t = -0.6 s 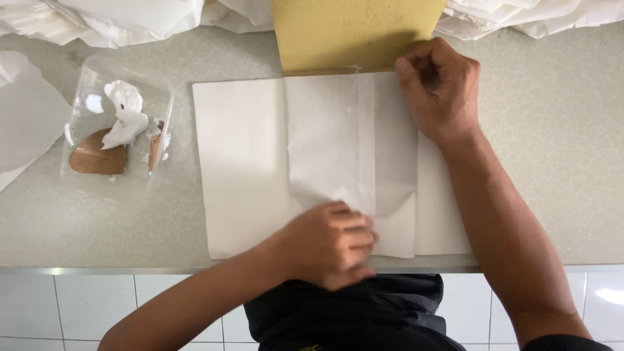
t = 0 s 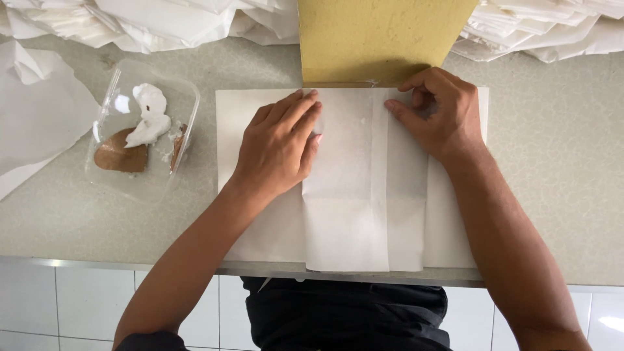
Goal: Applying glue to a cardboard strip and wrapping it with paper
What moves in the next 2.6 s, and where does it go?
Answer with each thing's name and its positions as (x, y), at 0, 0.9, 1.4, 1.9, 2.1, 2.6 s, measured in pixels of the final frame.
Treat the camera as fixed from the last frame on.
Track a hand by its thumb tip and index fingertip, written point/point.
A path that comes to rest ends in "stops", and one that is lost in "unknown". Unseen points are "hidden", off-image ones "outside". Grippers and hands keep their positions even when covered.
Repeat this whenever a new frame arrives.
left hand: (317, 135)/(318, 109) (308, 171)/(305, 173) (329, 108)/(320, 111) (364, 131)/(365, 129) stops
right hand: (391, 104)/(406, 96) (391, 104)/(404, 93) (391, 102)/(404, 93) (405, 104)/(394, 103) (404, 100)/(393, 100) (424, 99)/(411, 97)

